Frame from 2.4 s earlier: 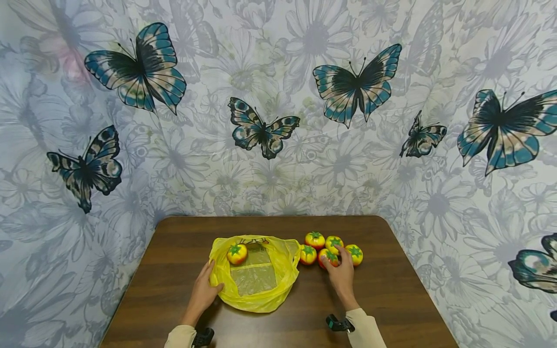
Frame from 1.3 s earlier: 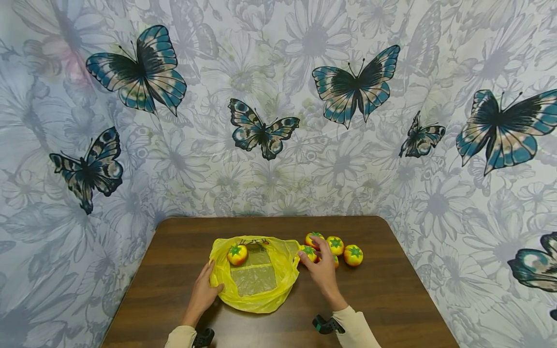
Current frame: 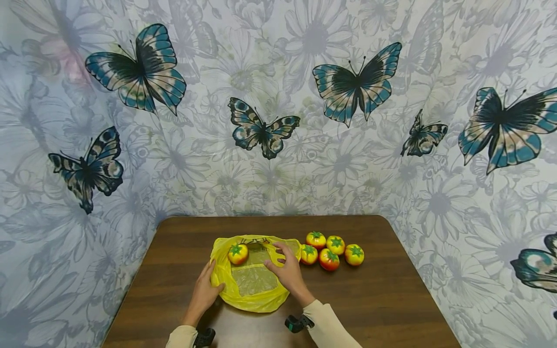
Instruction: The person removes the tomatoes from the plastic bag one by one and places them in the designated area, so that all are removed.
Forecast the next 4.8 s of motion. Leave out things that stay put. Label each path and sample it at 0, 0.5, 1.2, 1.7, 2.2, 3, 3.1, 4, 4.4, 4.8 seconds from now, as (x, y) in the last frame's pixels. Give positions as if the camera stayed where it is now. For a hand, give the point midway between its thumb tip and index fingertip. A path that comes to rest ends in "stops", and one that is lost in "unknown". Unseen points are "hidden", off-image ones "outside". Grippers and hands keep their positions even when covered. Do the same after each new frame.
right hand: (267, 254) (253, 257) (240, 256) (237, 257) (237, 257) (239, 260) (239, 261) (242, 254) (244, 255) (247, 255)

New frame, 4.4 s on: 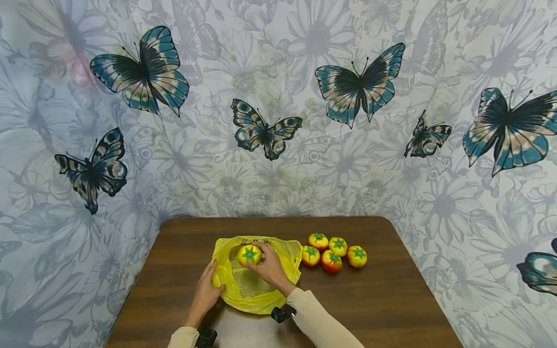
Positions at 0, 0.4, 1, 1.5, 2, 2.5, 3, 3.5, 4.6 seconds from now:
yellow-red tomato with green stem: (249, 255) (251, 257) (260, 258) (274, 259) (289, 259) (299, 263) (312, 267) (324, 271) (348, 276)
right hand: (246, 255) (248, 256) (258, 257) (273, 257) (290, 258) (299, 263) (314, 267) (327, 272) (352, 277)

